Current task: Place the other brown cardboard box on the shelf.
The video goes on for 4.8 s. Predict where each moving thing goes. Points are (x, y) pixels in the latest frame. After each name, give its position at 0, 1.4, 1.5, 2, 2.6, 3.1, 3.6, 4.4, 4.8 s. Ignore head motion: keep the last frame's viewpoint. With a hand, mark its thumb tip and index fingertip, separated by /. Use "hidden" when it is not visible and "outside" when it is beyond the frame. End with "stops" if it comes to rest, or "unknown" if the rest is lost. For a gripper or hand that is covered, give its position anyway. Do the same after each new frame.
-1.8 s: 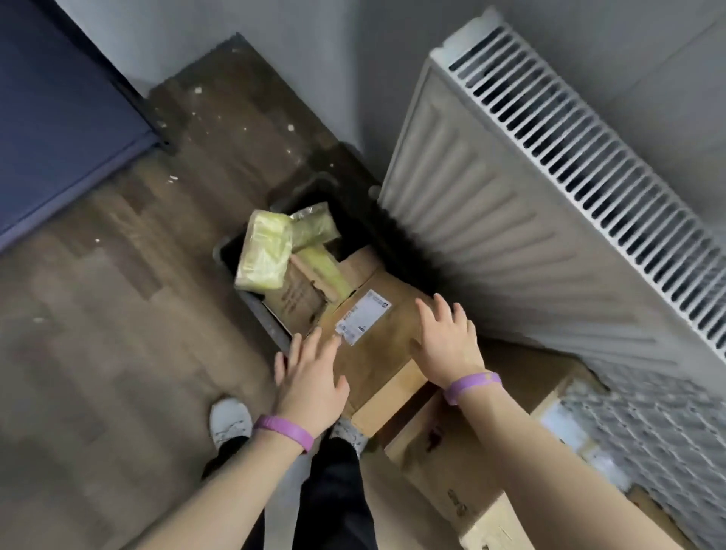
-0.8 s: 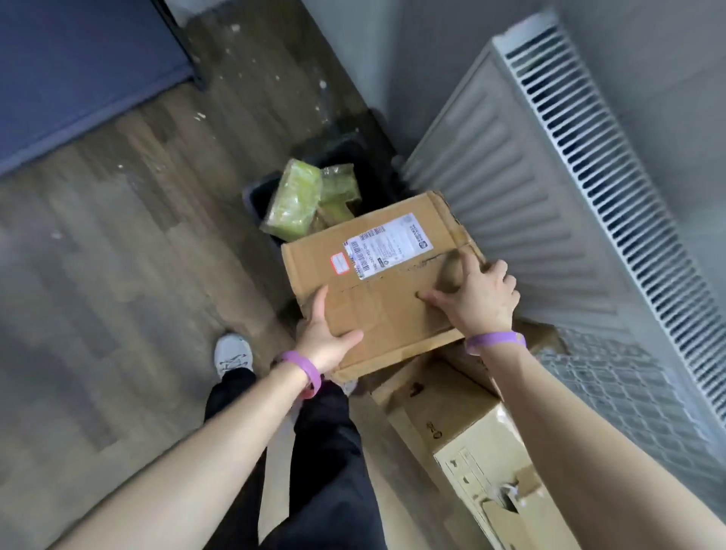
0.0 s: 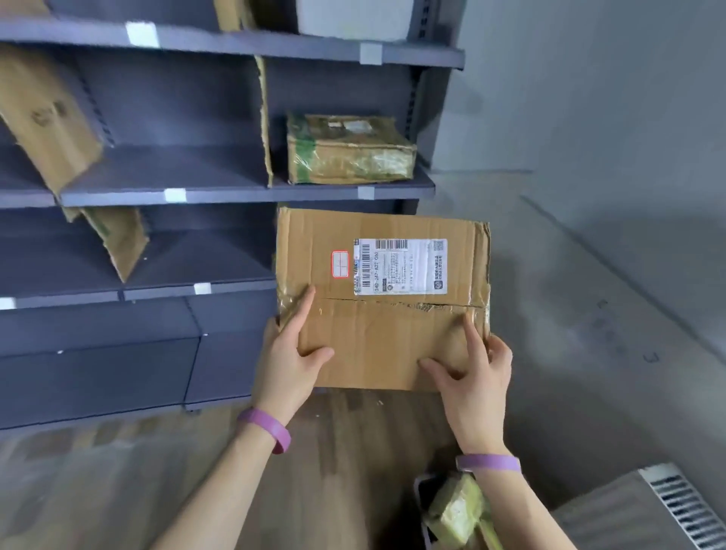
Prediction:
brown cardboard box with white label: (383, 301) (125, 288) (116, 284) (166, 236) (170, 155) (189, 167) (190, 167) (192, 160) (192, 160)
left hand: (333, 344)/(310, 281) (44, 330)/outside (26, 321)/outside (84, 253)/(59, 210) (98, 160)/(75, 126) (107, 136)/(104, 135) (125, 210)/(124, 174) (158, 224)/(161, 198) (239, 289)/(255, 267)
right hand: (423, 362)/(466, 316) (161, 316)/(190, 268) (147, 318)/(178, 270) (180, 260)/(204, 223) (184, 162)/(200, 140) (197, 144)/(210, 141) (197, 217)/(189, 183) (201, 239)/(211, 208) (273, 320)/(304, 290)

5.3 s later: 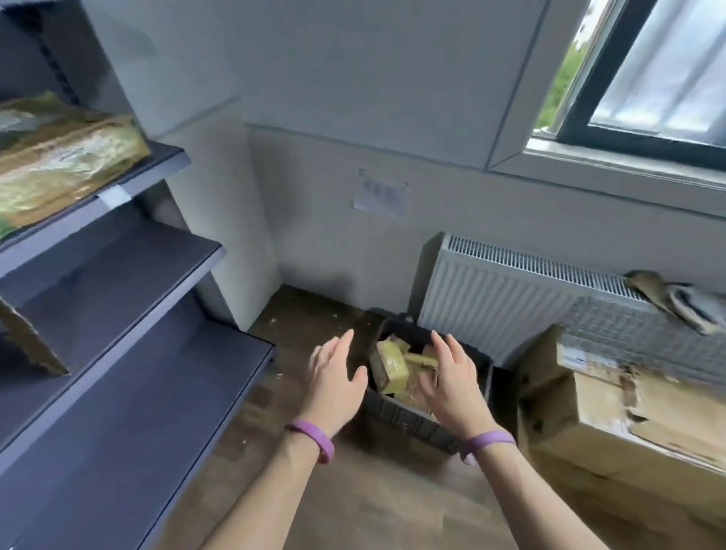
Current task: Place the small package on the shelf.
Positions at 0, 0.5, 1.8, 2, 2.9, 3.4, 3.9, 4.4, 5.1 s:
small yellow-taped package: (389, 366) (389, 366) (394, 351) (402, 307) (401, 225) (387, 199) (396, 184) (317, 224) outside
left hand: (362, 362)/(350, 326) (406, 319)/(402, 295) (380, 349)/(376, 330) (384, 305)/(377, 292) (401, 199)/(396, 158) (396, 161)/(369, 172) (391, 166)/(378, 156) (313, 229)/(297, 216) outside
right hand: (420, 373)/(434, 332) (455, 338)/(468, 312) (394, 348)/(408, 335) (409, 300)/(420, 290) (404, 183)/(397, 167) (411, 173)/(420, 156) (412, 178)/(418, 154) (346, 226)/(340, 190) outside

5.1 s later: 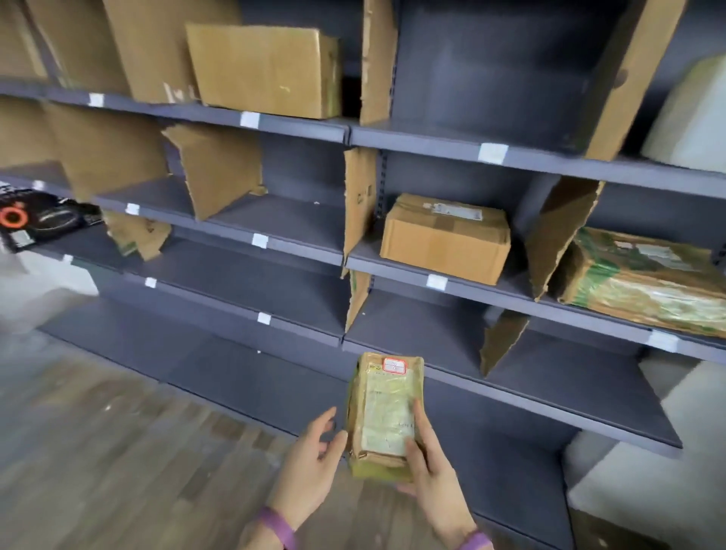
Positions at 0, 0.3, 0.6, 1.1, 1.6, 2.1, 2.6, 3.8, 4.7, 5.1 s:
small yellow-taped package: (386, 415) (256, 377) (208, 315) (151, 270) (38, 260) outside outside outside outside outside
left hand: (342, 431)/(335, 405) (243, 409)/(241, 385) (190, 356)/(184, 341) (137, 300)/(128, 296) (28, 302)/(14, 291) outside outside outside outside outside
right hand: (406, 438)/(412, 400) (296, 404)/(295, 367) (242, 342)/(239, 314) (186, 301)/(181, 277) (90, 289)/(84, 267) outside outside outside outside outside

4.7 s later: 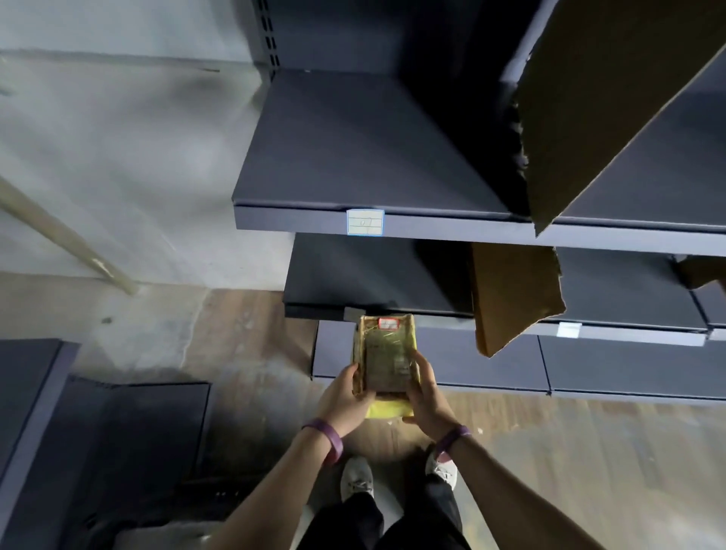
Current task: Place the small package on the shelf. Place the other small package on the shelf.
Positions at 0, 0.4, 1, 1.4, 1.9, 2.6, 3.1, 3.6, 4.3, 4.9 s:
small yellow-taped package: (386, 365) (374, 371) (376, 308) (371, 277) (373, 276) (373, 266) (398, 270) hidden hidden hidden
left hand: (382, 381)/(368, 363) (370, 392)/(358, 373) (358, 338)/(348, 315) (358, 303)/(358, 281) (358, 342)/(359, 306) (363, 312)/(359, 282) (534, 419)/(531, 391) outside outside outside
right hand: (407, 374)/(409, 351) (394, 387)/(398, 360) (400, 330)/(400, 304) (390, 295)/(392, 269) (396, 342)/(386, 301) (395, 313)/(391, 273) (538, 428)/(543, 395) outside outside outside

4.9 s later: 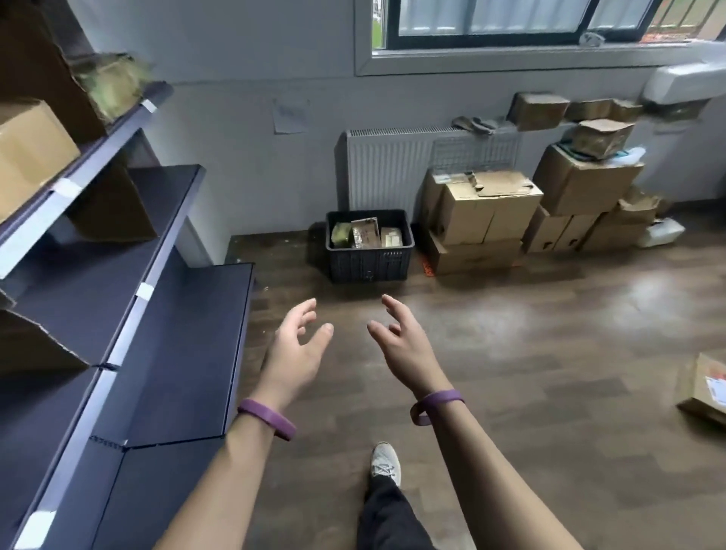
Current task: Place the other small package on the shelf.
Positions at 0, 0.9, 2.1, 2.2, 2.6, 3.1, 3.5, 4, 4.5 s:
small brown package with black print: (365, 234) (365, 234) (365, 234) (365, 234) (365, 232) (364, 198) (349, 128) (340, 72) (332, 60)
left hand: (329, 324)/(316, 297) (332, 150)/(328, 147) (355, 146)/(351, 151) (353, 158)/(349, 163) (356, 213)/(352, 217) (355, 185)/(348, 189) (334, 111)/(339, 122) (332, 81)/(327, 73) (329, 76)/(321, 65)
right hand: (369, 320)/(380, 293) (357, 162)/(364, 155) (372, 152)/(376, 152) (373, 166)/(376, 167) (370, 217)/(375, 217) (371, 178)/(375, 180) (359, 114)/(355, 105) (349, 75)/(356, 74) (344, 66)/(348, 57)

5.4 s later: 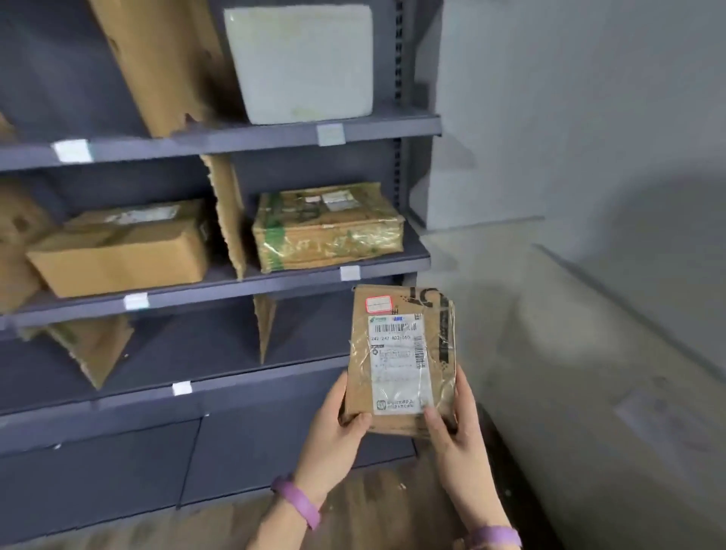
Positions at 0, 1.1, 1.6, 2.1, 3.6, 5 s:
small brown package with black print: (402, 358) outside outside outside outside outside
left hand: (368, 414)/(366, 366) outside outside outside outside outside
right hand: (423, 405)/(447, 360) outside outside outside outside outside

